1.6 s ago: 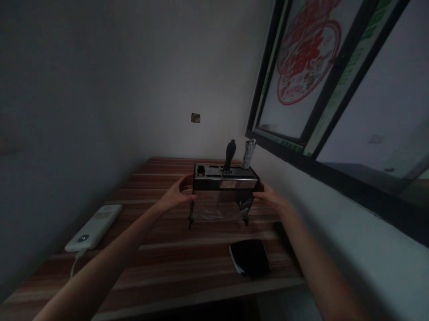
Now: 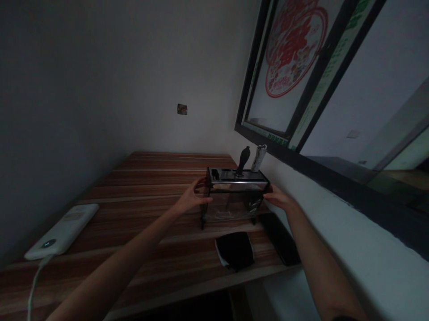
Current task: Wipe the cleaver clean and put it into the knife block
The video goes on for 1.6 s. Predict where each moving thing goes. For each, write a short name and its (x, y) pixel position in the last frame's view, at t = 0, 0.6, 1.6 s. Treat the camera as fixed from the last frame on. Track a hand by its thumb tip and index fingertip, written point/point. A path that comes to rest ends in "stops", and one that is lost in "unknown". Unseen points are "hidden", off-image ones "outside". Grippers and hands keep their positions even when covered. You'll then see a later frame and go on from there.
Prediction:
left hand: (211, 200)/(207, 178) (212, 201)/(208, 179) (187, 203)/(188, 193)
right hand: (262, 196)/(257, 184) (262, 195)/(258, 186) (230, 258)/(226, 243)

